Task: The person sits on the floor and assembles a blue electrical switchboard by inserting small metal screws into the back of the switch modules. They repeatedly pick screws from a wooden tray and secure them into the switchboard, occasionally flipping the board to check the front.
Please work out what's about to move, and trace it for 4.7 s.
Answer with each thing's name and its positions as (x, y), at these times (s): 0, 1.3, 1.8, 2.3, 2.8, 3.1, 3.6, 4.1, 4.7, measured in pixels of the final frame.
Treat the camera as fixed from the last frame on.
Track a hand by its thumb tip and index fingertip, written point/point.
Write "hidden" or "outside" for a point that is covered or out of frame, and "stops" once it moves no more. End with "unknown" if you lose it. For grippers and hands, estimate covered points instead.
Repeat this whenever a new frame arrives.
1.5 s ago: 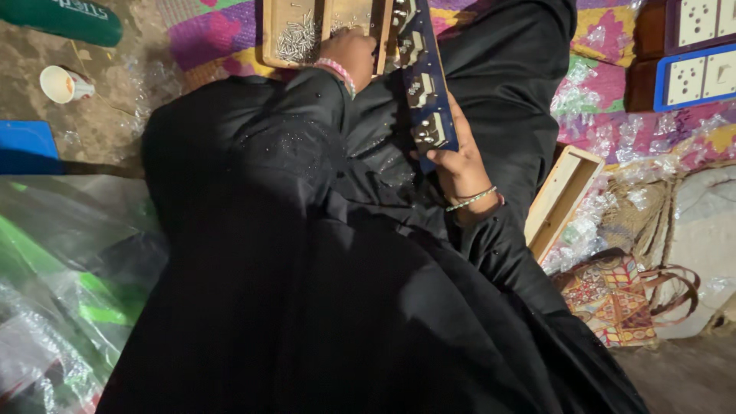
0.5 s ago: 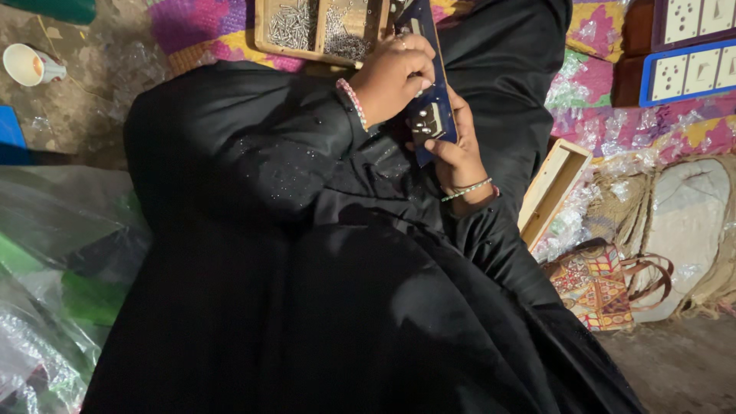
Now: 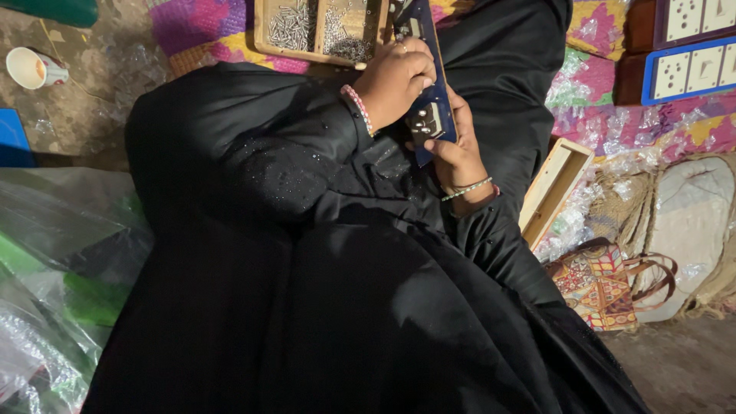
left hand: (429, 80)/(427, 78) (420, 82)/(430, 86) (402, 62)/(407, 56) (358, 43)/(359, 37) (368, 36)/(364, 29) (429, 80)/(423, 78) (435, 92)/(431, 90) (435, 88)/(430, 89) (439, 95)/(430, 93)
right hand: (429, 143)/(439, 86) (429, 146)/(438, 89) (431, 142)/(444, 83) (437, 124)/(454, 94) (433, 129)/(455, 92) (428, 132)/(450, 97) (425, 134)/(449, 99) stops

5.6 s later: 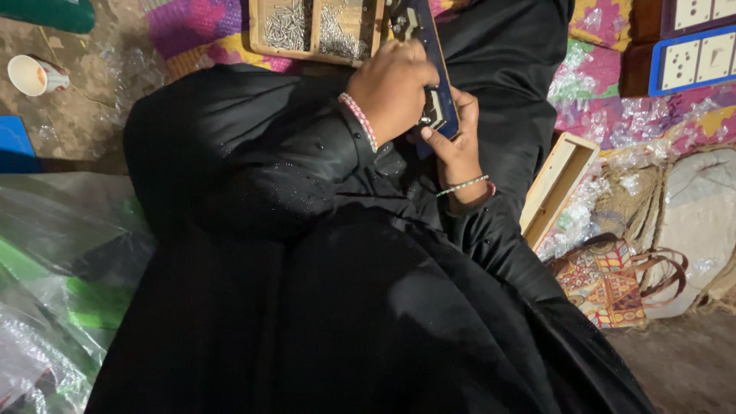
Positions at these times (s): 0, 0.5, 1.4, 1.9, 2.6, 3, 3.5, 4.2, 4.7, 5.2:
left hand: (418, 88)/(432, 89) (420, 91)/(434, 95) (348, 36)/(346, 33) (385, 41)/(382, 44) (438, 99)/(436, 98) (440, 98)/(435, 96) (437, 107)/(434, 106) (438, 106)/(435, 103) (432, 104)/(434, 103) (434, 118)/(438, 111)
right hand: (424, 133)/(445, 96) (421, 134)/(445, 92) (432, 126)/(458, 82) (435, 125)/(465, 104) (432, 127)/(462, 101) stops

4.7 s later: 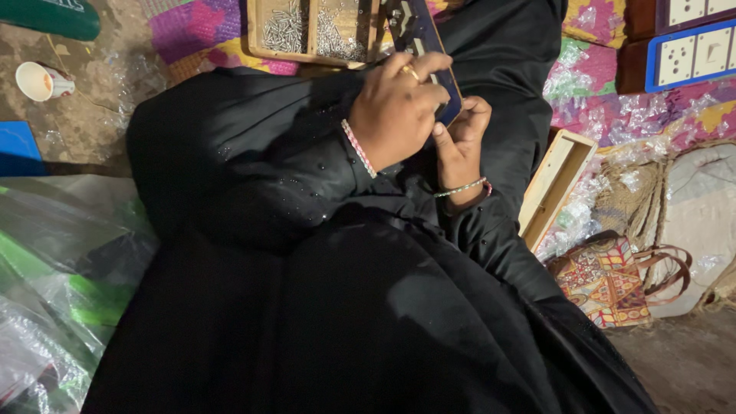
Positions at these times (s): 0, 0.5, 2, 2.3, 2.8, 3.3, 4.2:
blue switchboard with white switches and sockets: (424, 59) (423, 60) (413, 53) (420, 34) (332, 16) (317, 30) (391, 95)
left hand: (435, 103)/(438, 103) (438, 118)/(441, 111) (406, 25)/(407, 27) (404, 28)/(416, 18) outside (259, 36)/(344, 21) (334, 113)/(401, 82)
right hand: (434, 126)/(462, 101) (434, 125)/(461, 101) (407, 135)/(428, 110) (407, 157)/(425, 120) (426, 72)/(435, 44) (407, 75)/(406, 70) (461, 100)/(470, 90)

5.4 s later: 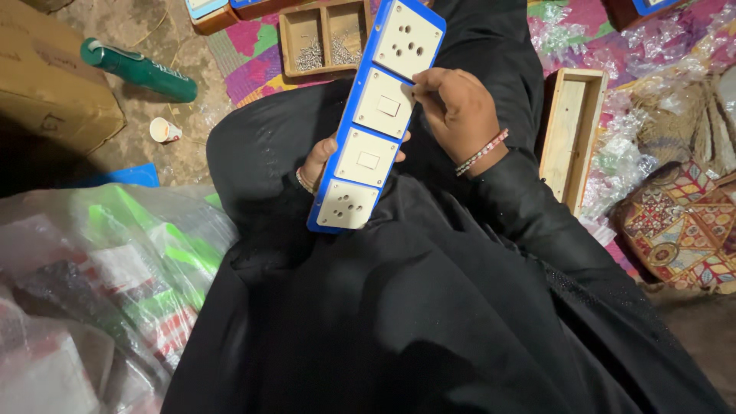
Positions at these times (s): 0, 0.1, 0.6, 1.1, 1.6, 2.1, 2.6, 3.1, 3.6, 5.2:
blue switchboard with white switches and sockets: (378, 127) (379, 128) (377, 118) (380, 110) (364, 130) (360, 141) (397, 93) (409, 101) (412, 101) (403, 87)
left hand: (331, 142)/(382, 121) (332, 143)/(384, 122) (335, 134)/(395, 120) (328, 103)/(393, 107) (329, 105)/(382, 116) (343, 135)/(362, 136) (378, 97)/(386, 81) (400, 100)/(403, 76) (414, 107)/(397, 65) (358, 43)/(354, 40)
right hand: (418, 93)/(423, 87) (418, 94)/(422, 87) (429, 118)/(407, 93) (413, 120)/(408, 107) (404, 134)/(394, 118) (393, 138)/(378, 130) (419, 77)/(411, 54) (420, 49)/(442, 11) (397, 53)/(410, 14) (398, 36)/(385, 31)

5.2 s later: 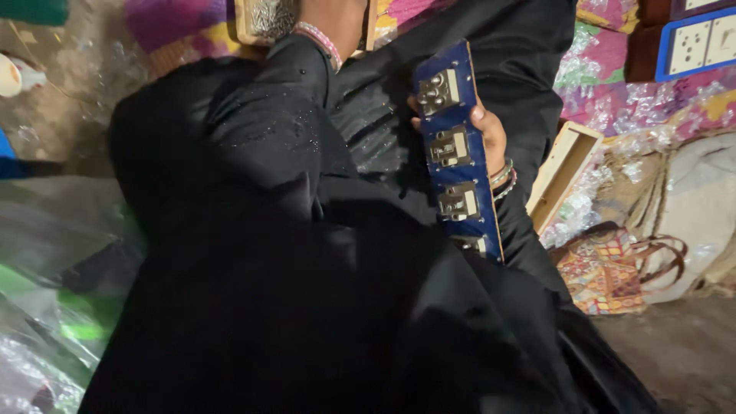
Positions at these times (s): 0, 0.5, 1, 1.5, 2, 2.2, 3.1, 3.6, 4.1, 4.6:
blue switchboard with white switches and sockets: (455, 167) (460, 163) (462, 166) (464, 159) (466, 153) (466, 154) (459, 159) (444, 151) (454, 155) (462, 151)
left hand: (363, 23)/(357, 15) (392, 79)/(387, 81) (401, 85)/(395, 87) (413, 107)/(406, 106) (419, 108)/(417, 107) (421, 109)/(417, 108) (431, 124)/(434, 122) (422, 117)/(428, 109) (425, 115)/(422, 114) (422, 116)/(420, 113)
right hand: (474, 110)/(441, 72) (494, 100)/(427, 82) (491, 102)/(428, 89) (490, 94)/(451, 86) (493, 85)/(454, 81) (490, 85)/(457, 83) (442, 131)/(457, 73) (432, 147)/(429, 107) (470, 137)/(441, 122) (502, 129)/(448, 113)

